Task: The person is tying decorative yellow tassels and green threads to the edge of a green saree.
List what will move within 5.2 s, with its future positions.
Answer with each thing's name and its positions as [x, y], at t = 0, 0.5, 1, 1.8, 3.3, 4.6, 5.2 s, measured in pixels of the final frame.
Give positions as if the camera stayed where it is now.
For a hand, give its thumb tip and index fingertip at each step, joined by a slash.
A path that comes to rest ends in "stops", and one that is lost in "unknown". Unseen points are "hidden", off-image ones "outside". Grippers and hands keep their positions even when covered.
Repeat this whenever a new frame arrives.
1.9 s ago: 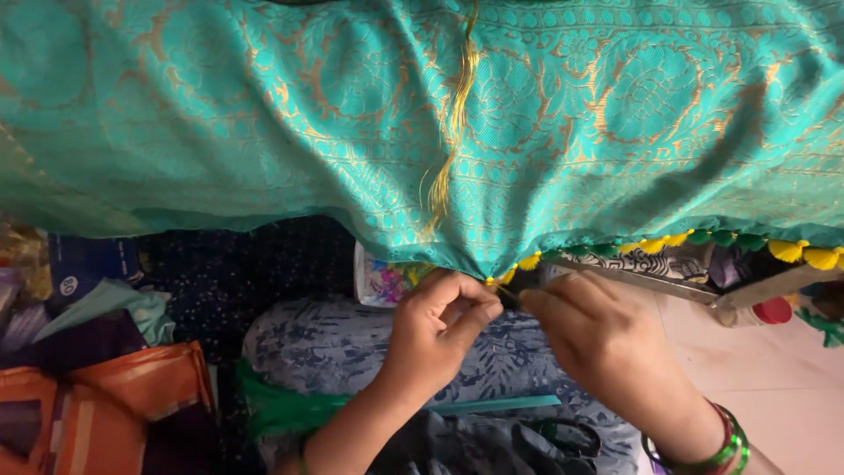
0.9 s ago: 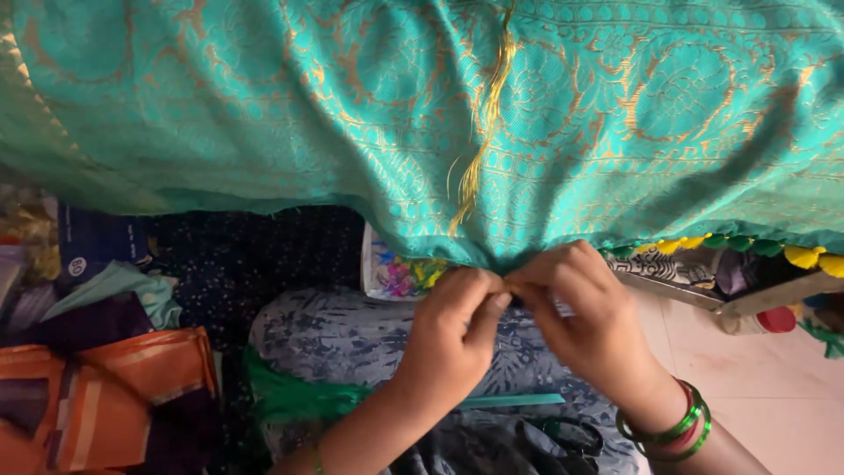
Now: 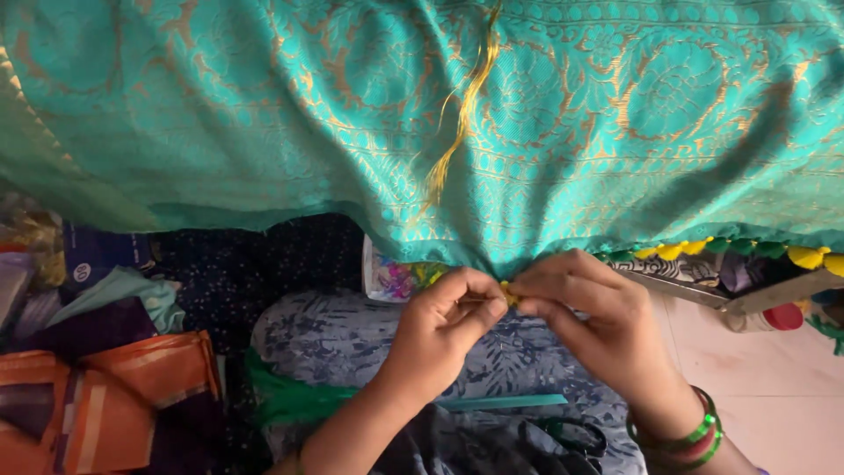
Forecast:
yellow thread bundle: [510, 297] [507, 296] [499, 310] [494, 304] [491, 303] [481, 287] [469, 274]
green saree with gold pattern: [455, 125] [459, 128] [461, 130] [461, 129] [460, 126] [488, 129] [445, 135]
left hand: [501, 307]/[499, 303] [507, 315]/[504, 312] [509, 319]/[504, 302] [484, 281]/[474, 282] [493, 292]/[486, 287] [492, 311]/[488, 307] [491, 311]/[487, 307]
right hand: [529, 300]/[523, 284] [555, 267]/[558, 262] [531, 297]/[532, 290] [532, 293]/[522, 282] [511, 292]/[505, 270] [523, 325]/[513, 314] outside/[569, 466]

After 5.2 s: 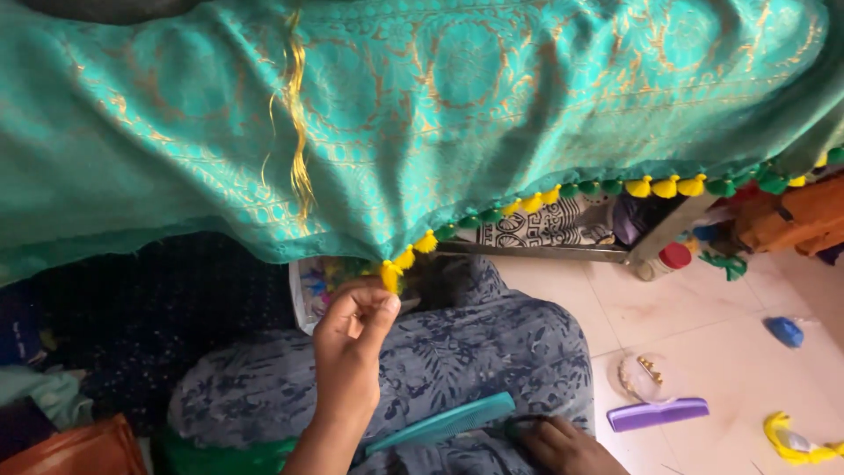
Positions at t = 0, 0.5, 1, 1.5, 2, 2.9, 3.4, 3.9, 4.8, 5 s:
black-handled scissors: hidden [569, 419] [467, 397] [507, 332] [426, 304] [460, 310] [474, 347] [340, 389] stops
yellow thread bundle: [392, 281] [400, 297] [402, 302] [380, 266] [391, 282] [381, 291] [425, 337] [392, 358] stops
left hand: [393, 306]/[389, 303] [375, 276]/[370, 279] [370, 289]/[367, 292] [378, 248]/[385, 244] [383, 263]/[395, 261] [374, 277]/[383, 276] [422, 313]/[440, 320] [305, 292]/[300, 278] [289, 359]/[293, 353] [294, 341]/[303, 331]
right hand: [547, 459]/[527, 436] [624, 457]/[620, 438] [561, 391]/[558, 382] [578, 361]/[593, 321] [533, 318]/[549, 270] [532, 334]/[553, 305] [503, 372]/[485, 331] [479, 254]/[481, 252] [449, 349]/[445, 338] [428, 339]/[417, 323]

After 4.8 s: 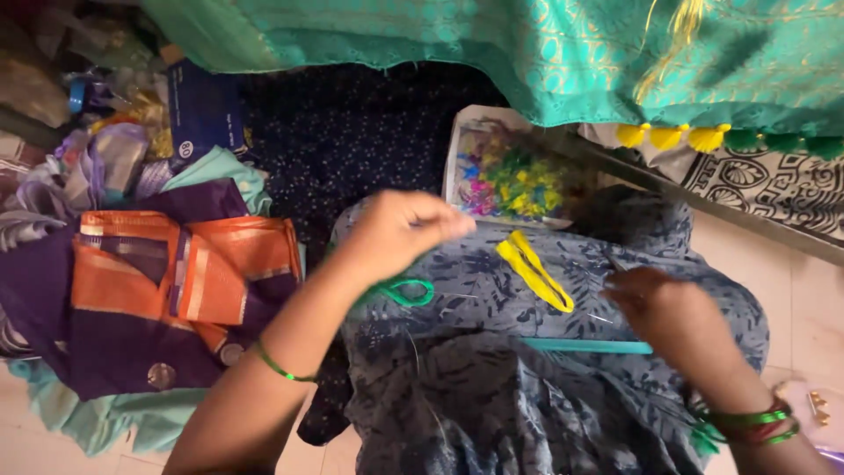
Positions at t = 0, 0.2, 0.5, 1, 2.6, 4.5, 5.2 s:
green thread bundle: hidden hidden [577, 243] outside hidden hidden [604, 168]
green saree with gold pattern: [567, 53] [567, 53] [567, 53] [567, 53] [570, 30] [582, 26] [578, 33]
left hand: [463, 237]/[464, 233] [500, 215]/[506, 211] [616, 280]/[604, 263] [562, 247]/[551, 234] [644, 192]/[649, 196] [617, 174]/[631, 153] [595, 166]/[596, 155]
right hand: [607, 302]/[606, 289] [611, 280]/[601, 259] [633, 244]/[635, 225] outside [721, 200]/[740, 180] unknown

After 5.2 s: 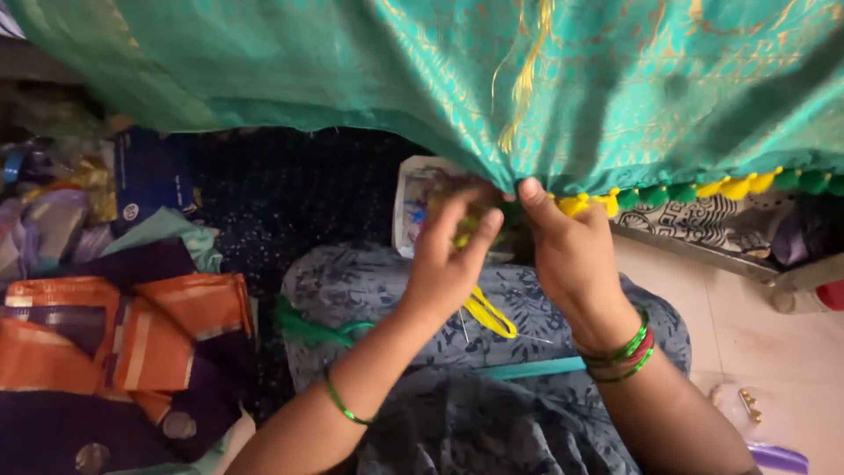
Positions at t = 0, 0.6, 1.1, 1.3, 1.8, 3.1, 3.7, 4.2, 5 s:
teal comb: [530, 369] [530, 359] [625, 223] [649, 208] [611, 212] [486, 373] stops
green thread bundle: [508, 211] [486, 234] [499, 215] [492, 234] [483, 244] [503, 222] [502, 244] [488, 253] [485, 225]
green saree with gold pattern: [481, 86] [477, 97] [471, 86] [471, 84] [467, 86] [473, 67] [482, 72] [499, 83] [468, 109]
left hand: [498, 212]/[499, 201] [510, 183]/[520, 169] [515, 188]/[525, 190] [514, 187]/[520, 186] [504, 186]/[510, 193] [515, 191]/[518, 203] [518, 207]/[521, 207] [516, 206]/[522, 200] [505, 184]/[503, 174]
right hand: [523, 187]/[518, 178] [524, 381]/[506, 366] [616, 239]/[579, 217] [600, 237]/[594, 226] [588, 235]/[570, 222] [514, 215]/[511, 214] [529, 212]/[510, 222] [597, 358]/[582, 346] [569, 394]/[552, 377]

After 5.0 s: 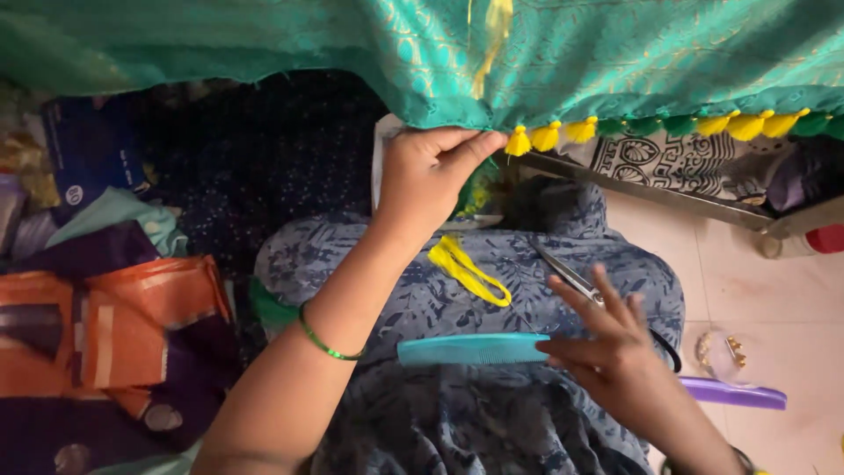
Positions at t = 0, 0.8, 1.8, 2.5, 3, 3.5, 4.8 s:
green thread bundle: [475, 187] [480, 187] [487, 176] [495, 180] [491, 191] [489, 141] [446, 165]
green saree with gold pattern: [455, 55] [469, 56] [451, 9] [453, 11] outside outside outside
left hand: [496, 141]/[494, 131] [501, 142]/[499, 140] [485, 146]/[499, 154] [491, 149]/[505, 156] [507, 156]/[507, 158] [482, 149]/[484, 130] [467, 158]/[464, 148]
right hand: [561, 363]/[543, 346] [596, 319]/[581, 313] [830, 191]/[805, 192] [512, 256]/[503, 181] [563, 162]/[556, 155] [476, 118]/[457, 108] [481, 138]/[463, 124]

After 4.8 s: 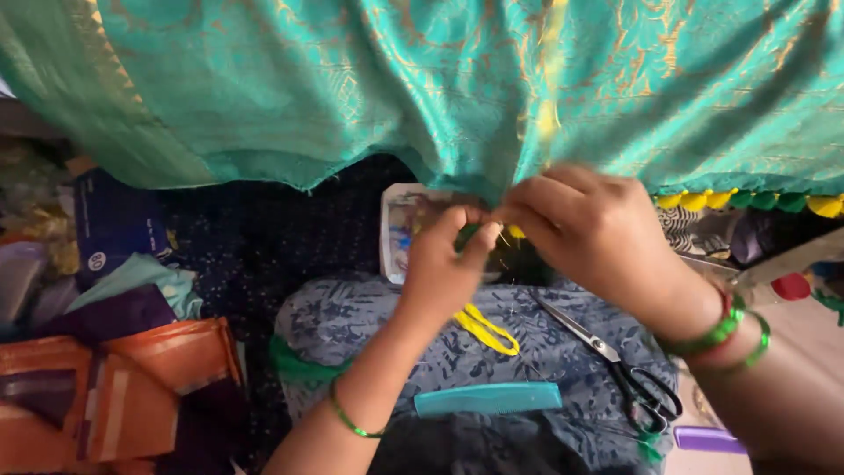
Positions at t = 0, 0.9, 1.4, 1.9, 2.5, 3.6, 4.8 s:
green thread bundle: [470, 237] [490, 242] [516, 251] [496, 241] [514, 246] [504, 260] [507, 251]
green saree with gold pattern: [481, 92] [495, 95] [498, 92] [480, 99] [480, 97] [486, 109] [479, 110]
left hand: [488, 231]/[486, 222] [500, 231]/[494, 228] [506, 232]/[493, 226] [493, 229]/[484, 227] [507, 237]/[502, 232] [520, 262]/[519, 253] [501, 226]/[504, 225]
right hand: [508, 222]/[494, 212] [522, 219]/[526, 211] [523, 225]/[520, 230] [513, 225]/[511, 228] [534, 232]/[524, 216] [529, 236]/[534, 234] [540, 247]/[530, 237]

